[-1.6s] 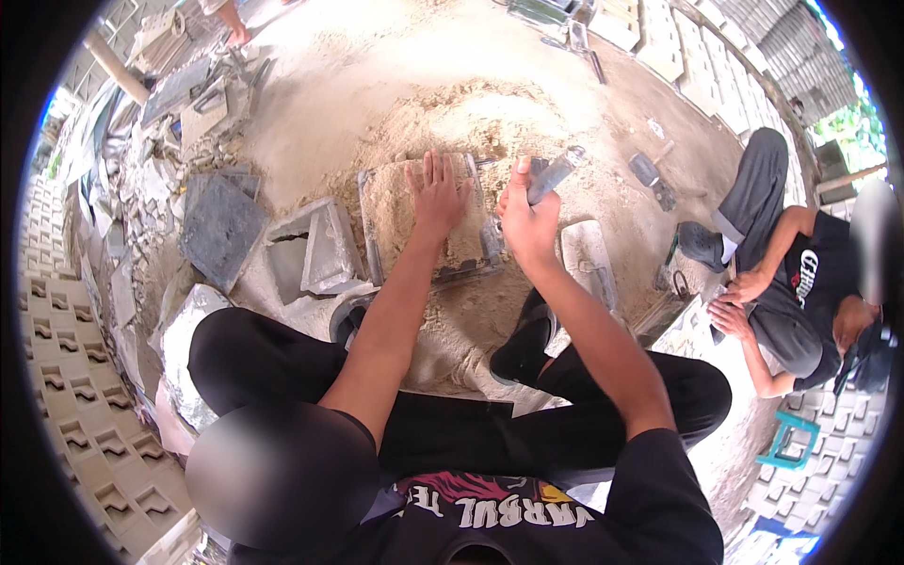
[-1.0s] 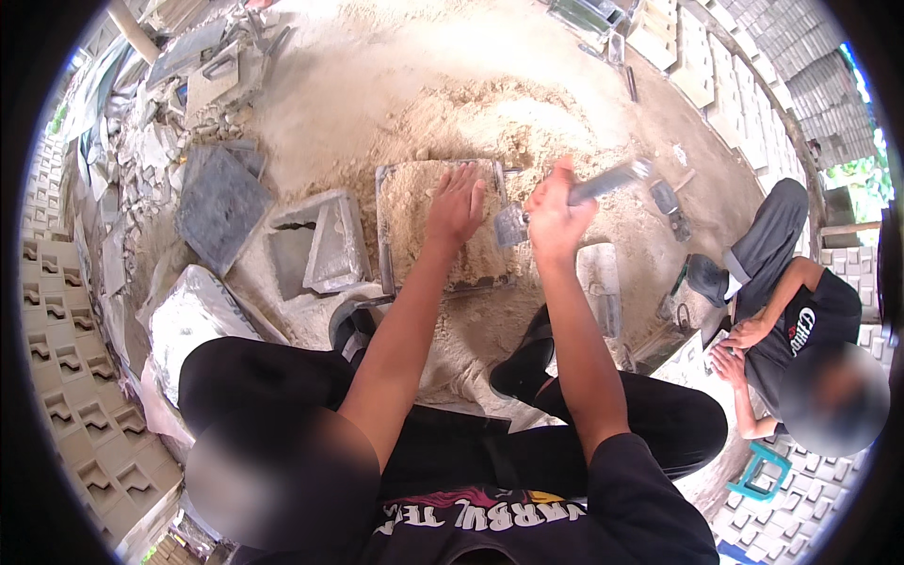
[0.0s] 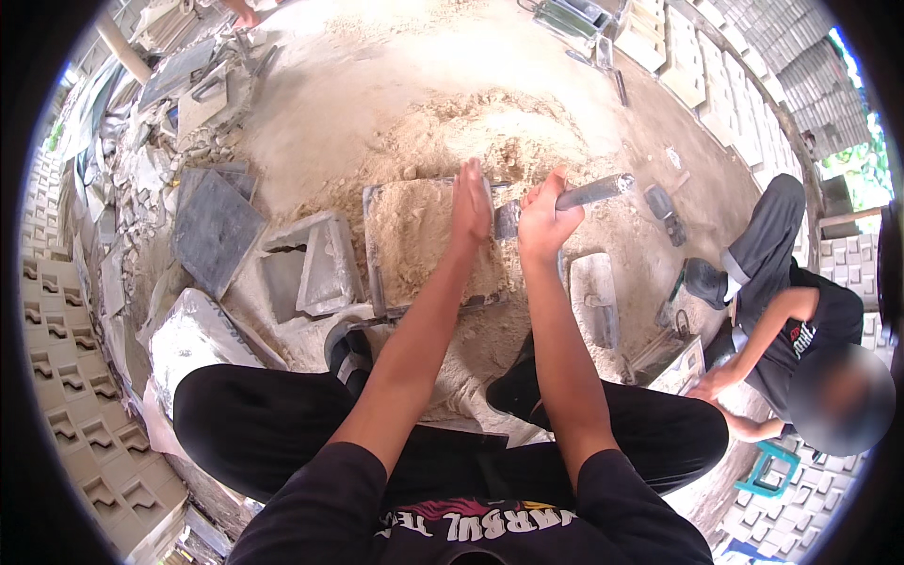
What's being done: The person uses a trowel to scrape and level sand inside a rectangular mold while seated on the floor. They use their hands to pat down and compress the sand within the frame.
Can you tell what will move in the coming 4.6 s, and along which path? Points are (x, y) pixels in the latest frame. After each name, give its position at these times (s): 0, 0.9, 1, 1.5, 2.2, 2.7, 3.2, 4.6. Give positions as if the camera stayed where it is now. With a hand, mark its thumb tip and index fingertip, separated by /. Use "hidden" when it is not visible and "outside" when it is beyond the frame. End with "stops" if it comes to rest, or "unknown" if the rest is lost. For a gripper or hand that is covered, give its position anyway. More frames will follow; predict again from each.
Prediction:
metal tamping bar with flat head: (555, 203) (528, 141) (535, 145) (548, 174) (531, 213) (678, 259) (606, 194) (487, 125)
left hand: (475, 173)/(473, 161) (444, 184)/(453, 167) (445, 182)/(455, 164) (445, 186)/(459, 173) (460, 200)/(433, 179) (487, 206)/(467, 176) (403, 193)/(378, 179) (382, 220)/(363, 222)
right hand: (558, 168)/(545, 199) (517, 114)/(500, 145) (522, 122)/(505, 154) (540, 149)/(518, 176) (525, 182)/(511, 215) (655, 227)/(663, 263) (600, 147)/(599, 194) (475, 110)/(483, 137)

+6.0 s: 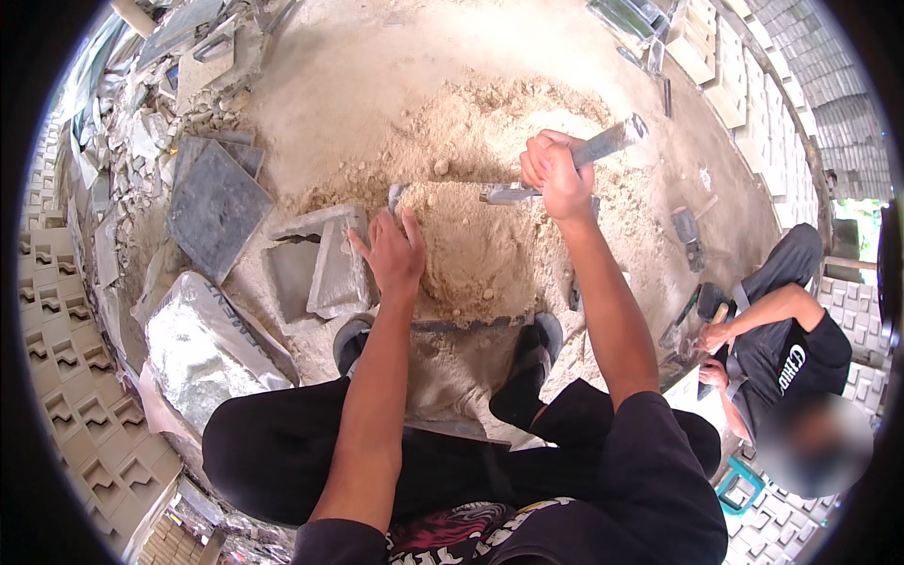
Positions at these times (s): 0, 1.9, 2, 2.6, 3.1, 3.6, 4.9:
metal tamping bar with flat head: (562, 161) (504, 180) (508, 180) (484, 194) (477, 188) (569, 136) (571, 180)
left hand: (408, 216)/(395, 222) (422, 158)/(468, 176) (422, 158)/(468, 175) (393, 169)/(439, 173) (386, 171)/(434, 168) (437, 214)/(438, 192) (461, 155)/(496, 162)
right hand: (537, 147)/(549, 176) (473, 162)/(480, 195) (473, 163)/(480, 196) (438, 173)/(441, 202) (437, 166)/(443, 200) (568, 107)/(568, 140) (545, 167)/(550, 191)

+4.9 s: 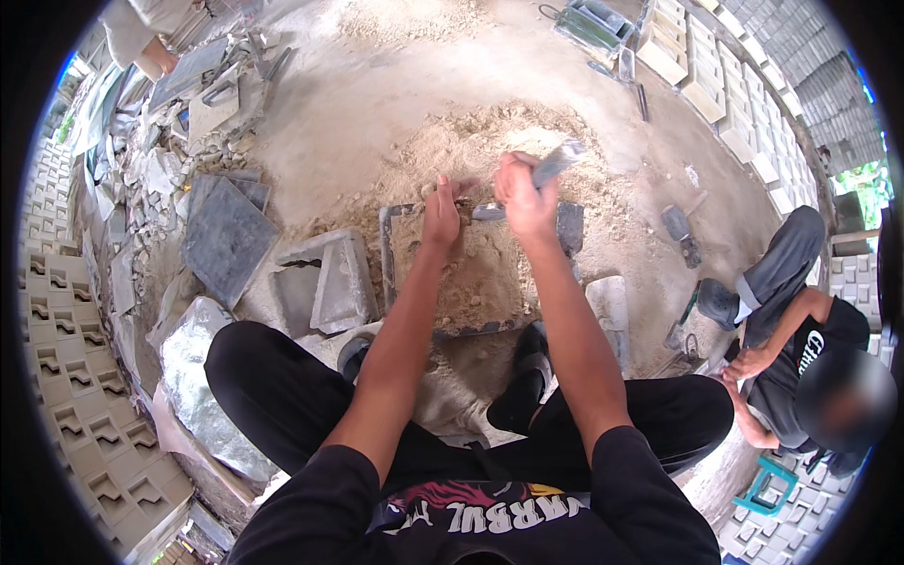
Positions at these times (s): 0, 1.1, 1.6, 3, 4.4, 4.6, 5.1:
metal tamping bar with flat head: (531, 181) (498, 174) (583, 199) (488, 186) (421, 201) (479, 148) (615, 166)
left hand: (438, 176)/(473, 180) (435, 203)/(431, 189) (493, 202)/(481, 173) (403, 206)/(409, 191) (375, 213)/(396, 198) (406, 213)/(410, 195) (526, 272)/(531, 238)
right hand: (506, 173)/(513, 193) (483, 154)/(491, 178) (583, 164)/(580, 192) (455, 159)/(460, 185) (406, 177)/(408, 202) (472, 116)/(476, 141) (619, 124)/(620, 156)

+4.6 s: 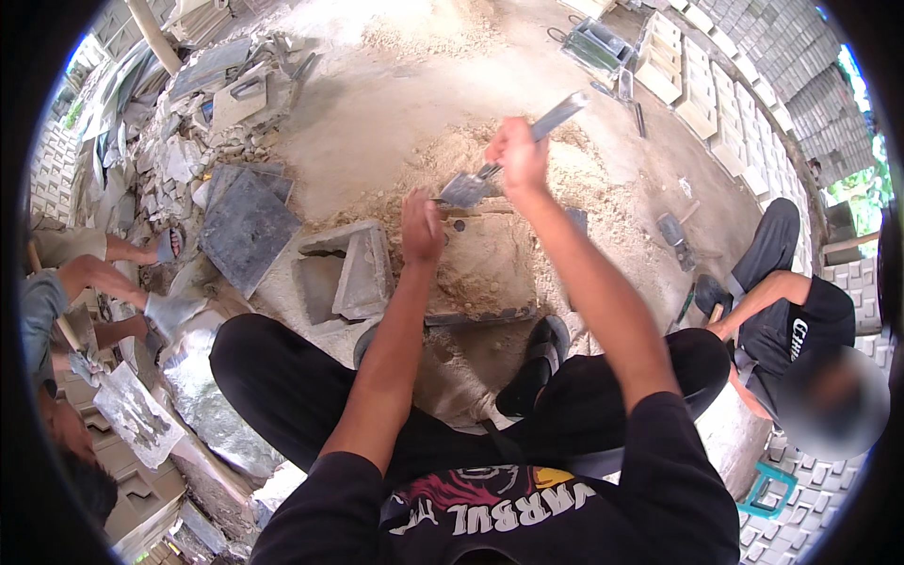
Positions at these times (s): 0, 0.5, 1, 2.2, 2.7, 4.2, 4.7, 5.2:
metal tamping bar with flat head: (514, 150) (626, 170) (616, 183) (502, 172) (482, 184) (467, 181) (528, 164) (619, 189)
left hand: (438, 207)/(441, 193) (542, 270)/(547, 240) (507, 236)/(519, 219) (440, 186)/(455, 187) (433, 183)/(457, 190) (410, 187)/(437, 185) (452, 194)/(458, 189) (509, 230)/(515, 205)
right hand: (510, 122)/(512, 143) (629, 136)/(630, 162) (613, 151)/(616, 175) (492, 160)/(498, 182) (474, 169)/(482, 194) (444, 163)/(455, 190) (526, 136)/(529, 164) (616, 160)/(619, 182)

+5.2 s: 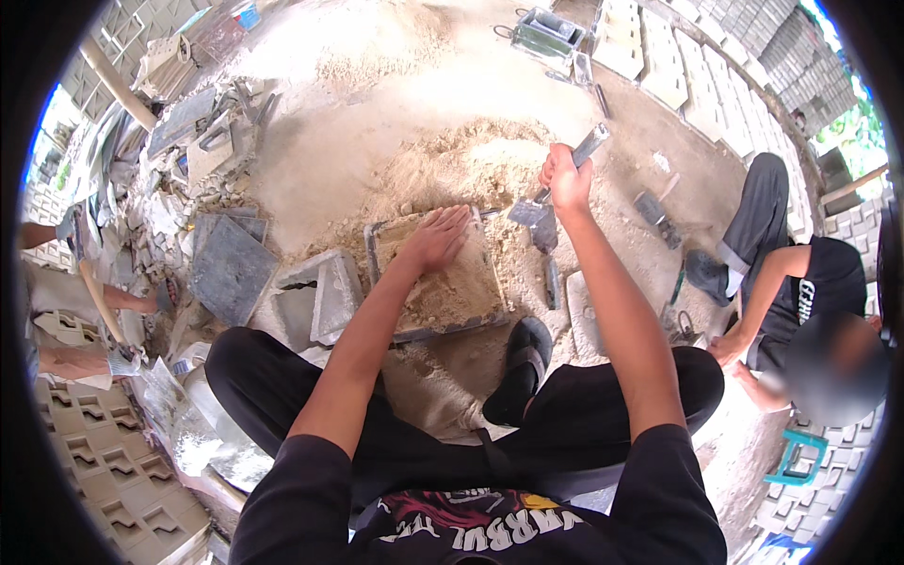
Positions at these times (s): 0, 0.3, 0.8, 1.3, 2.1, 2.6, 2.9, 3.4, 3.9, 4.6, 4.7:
metal tamping bar with flat head: (562, 174) (548, 226) (540, 223) (498, 225) (479, 243) (489, 243) (488, 241) (491, 252) (512, 249) (520, 232) (531, 227)
small dark flat-bladed trowel: (548, 254) (548, 254) (548, 254) (561, 251) (508, 222) (516, 206) (489, 188) (507, 214) (511, 212) (499, 241) (499, 241)
left hand: (465, 236)/(469, 210) (456, 230)/(458, 210) (531, 241)/(530, 220) (505, 222)/(496, 224) (497, 236)/(490, 242) (504, 235)/(491, 228) (501, 238)/(490, 235) (502, 245)/(494, 241) (521, 247)/(508, 238) (533, 237)/(522, 222) (536, 237)/(526, 222)
right hand: (554, 143)/(561, 166) (561, 188)/(547, 214) (551, 194)/(533, 200) (539, 257)/(555, 254) (505, 229)/(513, 226) (514, 211)/(521, 212) (507, 207)/(514, 199) (509, 214)/(512, 221) (521, 204)/(521, 209) (551, 202)/(539, 200) (550, 197)/(526, 196)

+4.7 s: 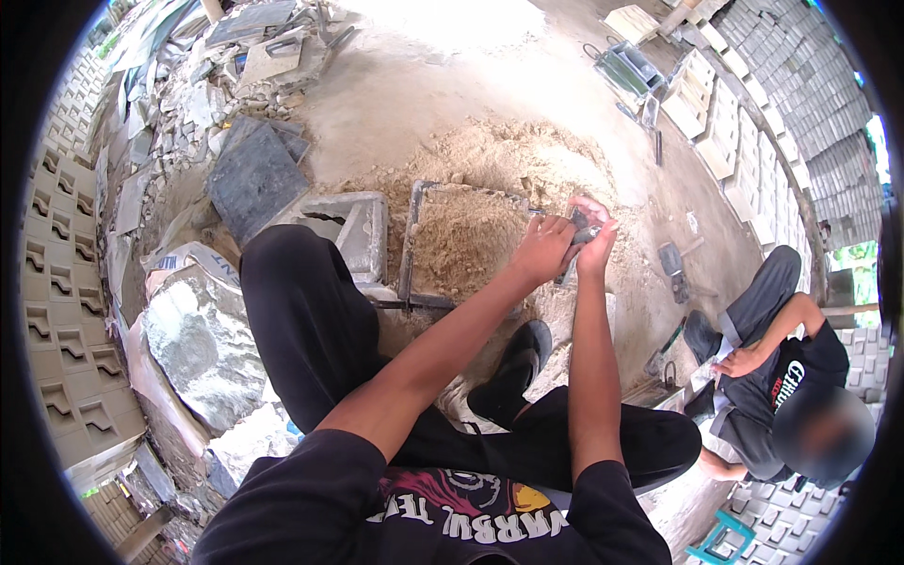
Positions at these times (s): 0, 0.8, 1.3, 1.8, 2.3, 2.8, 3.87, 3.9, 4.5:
metal tamping bar with flat head: (576, 236) (588, 178) (542, 155) (529, 177) (508, 166) (503, 167) (463, 164) (461, 160) (460, 150)
left hand: (577, 247)/(571, 230) (503, 240)/(467, 198) (502, 236)/(466, 196) unknown
right hand: (606, 215)/(581, 206) (601, 130)/(600, 170) (548, 116)/(555, 146) (526, 135)/(532, 164) (504, 127)/(510, 156) (495, 125)/(503, 153) (447, 132)/(458, 161) (449, 127)/(459, 157) (455, 116)/(462, 143)

